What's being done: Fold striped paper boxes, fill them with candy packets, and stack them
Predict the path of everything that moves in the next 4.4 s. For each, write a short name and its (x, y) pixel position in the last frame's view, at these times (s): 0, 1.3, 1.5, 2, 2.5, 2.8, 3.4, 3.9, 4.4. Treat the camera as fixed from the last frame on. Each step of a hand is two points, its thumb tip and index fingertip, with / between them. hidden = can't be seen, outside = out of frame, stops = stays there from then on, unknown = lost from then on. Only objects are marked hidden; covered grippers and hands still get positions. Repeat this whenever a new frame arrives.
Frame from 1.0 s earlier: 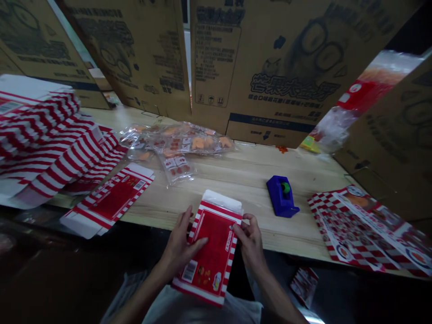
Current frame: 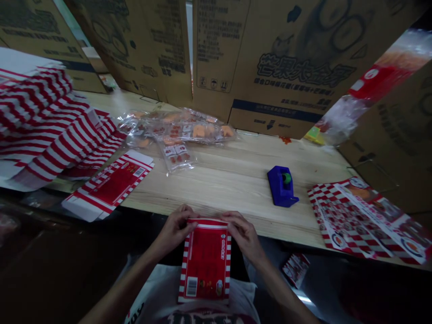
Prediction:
red-and-white striped paper box: (206, 260) (206, 258) (206, 257) (206, 260) (210, 255) (213, 251) (212, 247) (191, 248) (201, 249)
left hand: (198, 223)/(200, 220) (193, 218)/(197, 222) (193, 218)/(197, 223) (197, 226)/(201, 228) (206, 222)/(202, 217) (209, 221)/(203, 214) (209, 208)/(205, 203) (216, 219)/(217, 215) (218, 226)/(218, 221)
right hand: (228, 222)/(221, 222) (224, 219)/(227, 225) (223, 219)/(227, 225) (226, 226)/(225, 228) (280, 204)/(279, 200) (293, 189)/(292, 194) (296, 206)/(292, 211) (219, 224)/(228, 227) (237, 214)/(231, 218)

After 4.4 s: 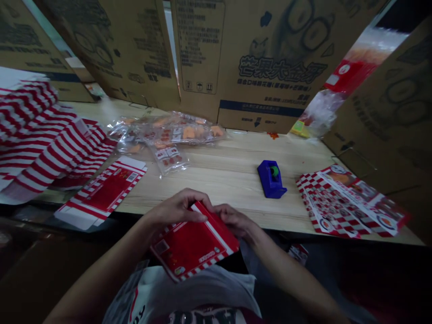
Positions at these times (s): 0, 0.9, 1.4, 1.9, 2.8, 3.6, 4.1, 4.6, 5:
red-and-white striped paper box: (193, 242) (294, 203) (348, 182) stops
red-and-white striped paper box: (106, 191) (106, 190) (111, 189) (110, 191) (179, 211) (179, 193) (189, 195) (191, 202) (194, 197)
left hand: (207, 219)/(208, 214) (128, 197)/(109, 178) (127, 192)/(106, 175) (131, 196)/(104, 176) (191, 231)/(184, 193) (184, 213)/(169, 180) (189, 208)/(166, 176) (189, 206)/(182, 192) (182, 201)/(183, 196)

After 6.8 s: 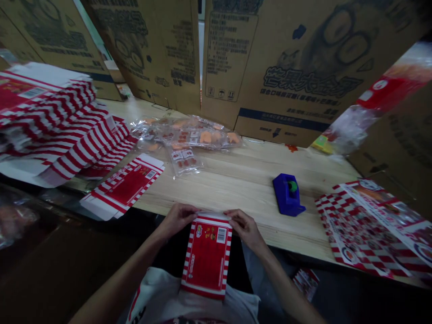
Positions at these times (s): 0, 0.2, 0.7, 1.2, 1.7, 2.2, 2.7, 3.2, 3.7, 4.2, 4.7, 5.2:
red-and-white striped paper box: (207, 255) (206, 256) (209, 256) (212, 255) (212, 252) (188, 242) (183, 254) (160, 241) (172, 210) (185, 208) (189, 204) (190, 202)
clear candy packet: (184, 157) (184, 157) (184, 157) (184, 157) (184, 157) (184, 157) (184, 157) (184, 157) (215, 182) (249, 209) (254, 212) (243, 210)
left hand: (200, 216)/(202, 215) (201, 218)/(201, 221) (201, 215)/(200, 219) (202, 221)/(202, 224) (207, 220)/(205, 213) (209, 203)/(207, 199) (213, 219)/(215, 218) (163, 201)/(166, 196) (140, 199)/(134, 199) (181, 225)/(189, 192) (188, 227)/(200, 191) (198, 224)/(205, 188)
right hand: (228, 220)/(228, 219) (228, 224)/(227, 225) (227, 221)/(231, 222) (230, 227)/(228, 230) (301, 200)/(301, 203) unknown

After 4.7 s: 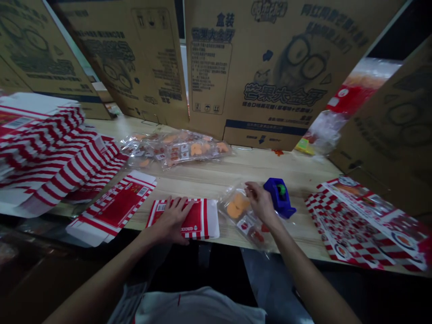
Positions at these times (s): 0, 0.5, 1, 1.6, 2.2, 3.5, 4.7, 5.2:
red-and-white striped paper box: (183, 219) (184, 216) (184, 219) (190, 212) (205, 261) (200, 282) (205, 276) (205, 274)
clear candy packet: (247, 219) (237, 218) (233, 219) hidden hidden hidden hidden hidden
left hand: (184, 243)/(193, 203) (193, 238)/(198, 199) (191, 243)/(199, 204) (205, 230)/(192, 195) (197, 239)/(194, 214) (189, 241)/(191, 241) (198, 237)/(197, 236) (197, 238)/(194, 236)
right hand: (247, 190)/(243, 186) (221, 210)/(213, 207) (254, 206)/(253, 201) (220, 220)/(229, 215) (229, 236)/(230, 221) (214, 241)/(214, 241) (273, 217)/(271, 213) (293, 206)/(289, 209)

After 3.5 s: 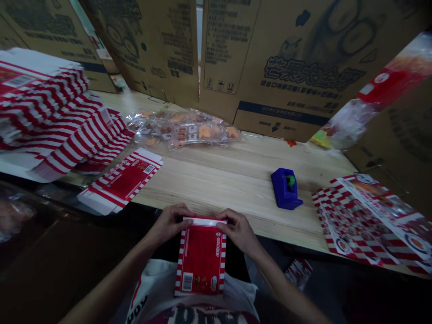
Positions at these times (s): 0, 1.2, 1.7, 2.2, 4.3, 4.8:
red-and-white striped paper box: (202, 257) (207, 252) (207, 250) (209, 253) hidden (326, 199)
left hand: (193, 220)/(195, 220) (202, 217)/(201, 216) (201, 217)/(198, 215) (205, 216)/(202, 216) (145, 188)/(124, 165) (142, 193)/(130, 167)
right hand: (218, 222)/(217, 222) (280, 206)/(278, 202) (302, 198)/(296, 201) (298, 209)/(293, 214) unknown

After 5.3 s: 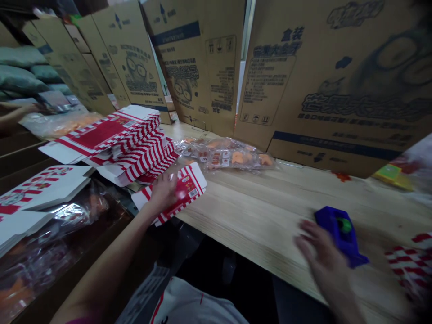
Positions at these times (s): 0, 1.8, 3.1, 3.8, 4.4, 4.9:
red-and-white striped paper box: (172, 193) (215, 221) (246, 241) (239, 273) (237, 281) (235, 282)
left hand: (177, 195)/(175, 172) (224, 215)/(220, 211) (231, 246)/(235, 238) (229, 240)/(233, 230) (232, 239)/(234, 238) (230, 241)/(232, 245)
right hand: (301, 237)/(302, 229) (256, 211)/(267, 188) (262, 235)/(259, 228) (266, 246)/(260, 238) (265, 254)/(263, 254) (259, 257)/(259, 252)

